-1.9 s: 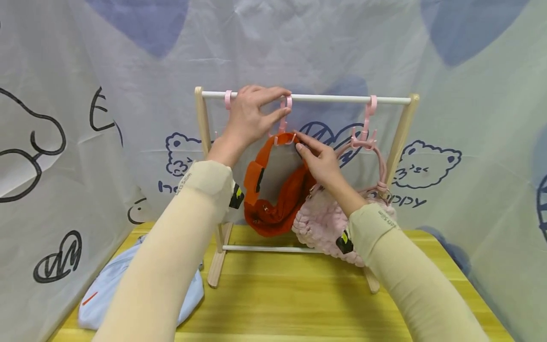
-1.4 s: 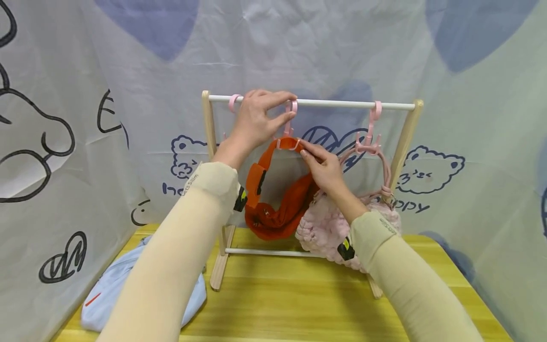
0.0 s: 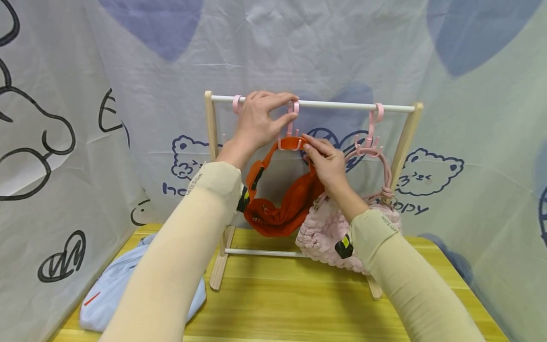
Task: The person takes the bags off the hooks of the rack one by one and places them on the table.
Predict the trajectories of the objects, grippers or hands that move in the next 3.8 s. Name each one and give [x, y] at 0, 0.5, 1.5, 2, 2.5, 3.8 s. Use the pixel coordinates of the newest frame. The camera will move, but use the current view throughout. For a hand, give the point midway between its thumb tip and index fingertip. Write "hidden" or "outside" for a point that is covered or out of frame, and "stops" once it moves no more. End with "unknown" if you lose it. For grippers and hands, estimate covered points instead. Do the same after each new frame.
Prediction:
right hand: [302, 141] [302, 137] [303, 132] [304, 128] stops

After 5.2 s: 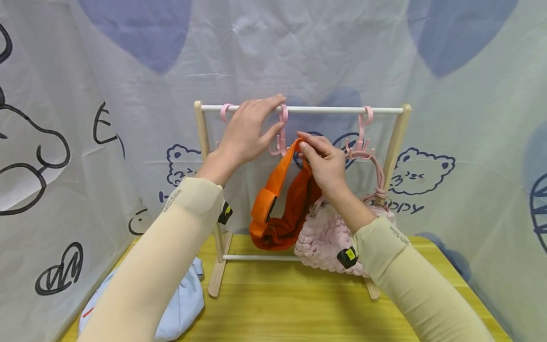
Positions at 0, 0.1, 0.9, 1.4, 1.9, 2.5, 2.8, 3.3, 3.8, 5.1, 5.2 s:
orange waist bag: [286, 221] [286, 223] [288, 225] [290, 222] [288, 223] [290, 224] [288, 228] [282, 237] [264, 239] [246, 256] [247, 256]
left hand: [282, 115] [281, 117] [262, 164] [260, 202] [263, 223] [264, 233] [263, 235] [251, 229] [224, 223] [195, 218] [195, 217]
right hand: [297, 139] [298, 139] [302, 140] [308, 142] [308, 140] [306, 144] [303, 147] [302, 155] [293, 173] [280, 226] [281, 229]

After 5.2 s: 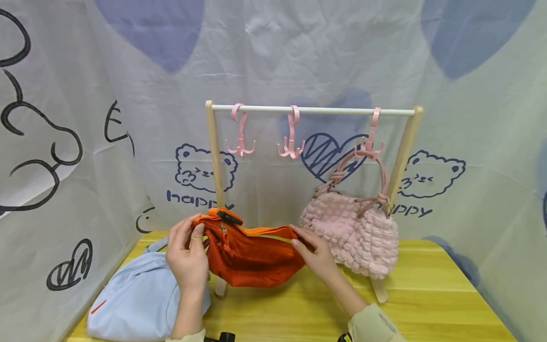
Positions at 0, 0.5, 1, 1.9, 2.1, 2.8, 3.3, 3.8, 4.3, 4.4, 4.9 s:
orange waist bag: [255, 256] [256, 255] [265, 258] [296, 270] [297, 273] [297, 280] [296, 283] [296, 290] [296, 292] stops
left hand: [204, 216] [200, 216] [207, 217] [234, 231] [236, 234] [239, 241] [238, 244] [238, 253] [238, 261] stops
right hand: [289, 230] [301, 239] [313, 243] [338, 246] [339, 247] [336, 254] [334, 259] [333, 263] stops

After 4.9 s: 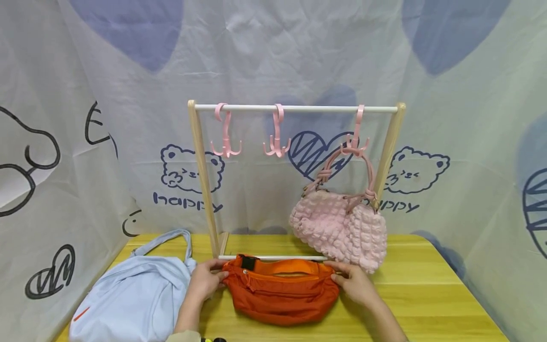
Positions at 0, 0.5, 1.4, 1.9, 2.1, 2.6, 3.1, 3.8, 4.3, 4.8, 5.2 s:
orange waist bag: [280, 294] [298, 295] stops
pink puffy handbag: [338, 228] [338, 228] [338, 228] [338, 228] [338, 228] [338, 228] [338, 228] [338, 228] [338, 228] [338, 228] [356, 234]
left hand: [228, 263] [228, 255] [234, 231] [255, 207] [266, 196] [303, 175] [325, 160] [336, 155] stops
right hand: [323, 264] [322, 260] [341, 229] [369, 189] [375, 168] [372, 124] [359, 113] [354, 115] stops

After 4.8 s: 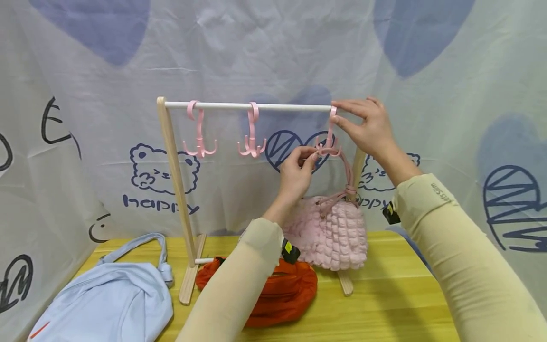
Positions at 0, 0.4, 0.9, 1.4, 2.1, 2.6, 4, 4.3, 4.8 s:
pink puffy handbag: [327, 232] [328, 232] [328, 232] [329, 232] [331, 230] [330, 228] [324, 226] [317, 230] [306, 235]
left hand: [313, 153] [313, 152] [312, 150] [312, 147] [313, 142] [313, 141] [310, 137] [307, 138] [298, 141]

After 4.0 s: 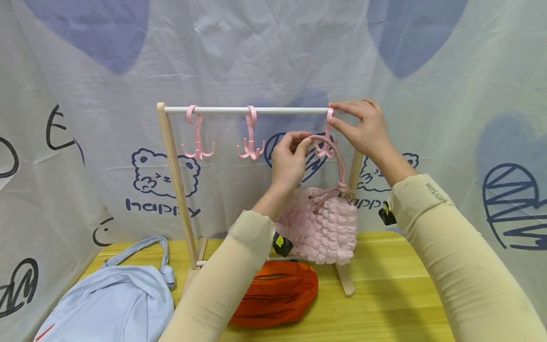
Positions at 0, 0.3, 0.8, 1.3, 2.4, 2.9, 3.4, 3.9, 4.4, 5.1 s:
pink puffy handbag: [315, 225] [311, 229] [303, 234] [292, 241] [281, 250] [278, 255] [278, 264] [279, 268] [279, 268] [287, 263]
left hand: [307, 138] [304, 140] [296, 143] [283, 145] [265, 158] [261, 161] [259, 165] [260, 171] [255, 178] [256, 192]
right hand: [326, 115] [326, 114] [327, 114] [333, 125] [317, 195] [300, 219] [295, 223] [299, 227] [307, 221] [316, 210]

